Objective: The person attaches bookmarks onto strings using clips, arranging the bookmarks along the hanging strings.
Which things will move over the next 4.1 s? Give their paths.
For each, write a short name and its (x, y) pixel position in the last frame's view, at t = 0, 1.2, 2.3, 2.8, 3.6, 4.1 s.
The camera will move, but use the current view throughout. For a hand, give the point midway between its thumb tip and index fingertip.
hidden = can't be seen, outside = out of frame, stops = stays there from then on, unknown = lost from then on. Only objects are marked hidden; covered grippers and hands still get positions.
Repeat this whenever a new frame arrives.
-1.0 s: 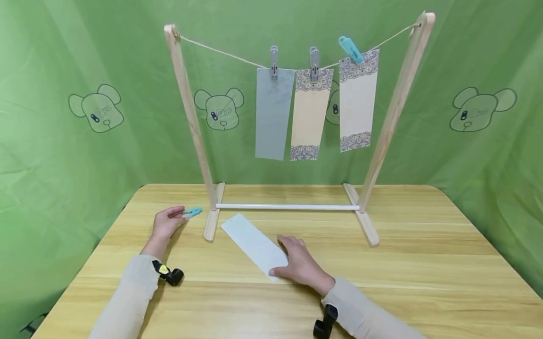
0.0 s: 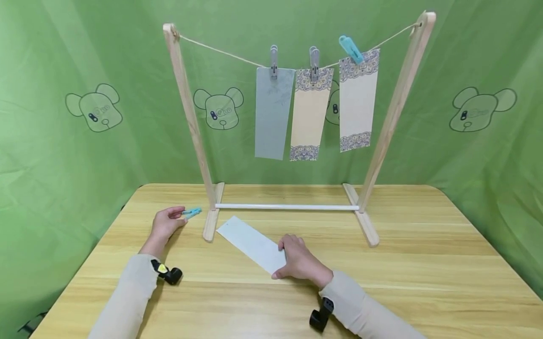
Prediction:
pale white paper bookmark: (253, 246) (264, 245) (248, 192) (243, 156) (238, 126) (232, 115)
turquoise clothespin: (193, 212) (193, 211) (193, 176) (196, 135) (215, 66) (228, 39)
left hand: (200, 213) (203, 199) (207, 164) (211, 123) (229, 46) (243, 13)
right hand: (289, 262) (293, 243) (282, 207) (275, 177) (270, 151) (263, 140)

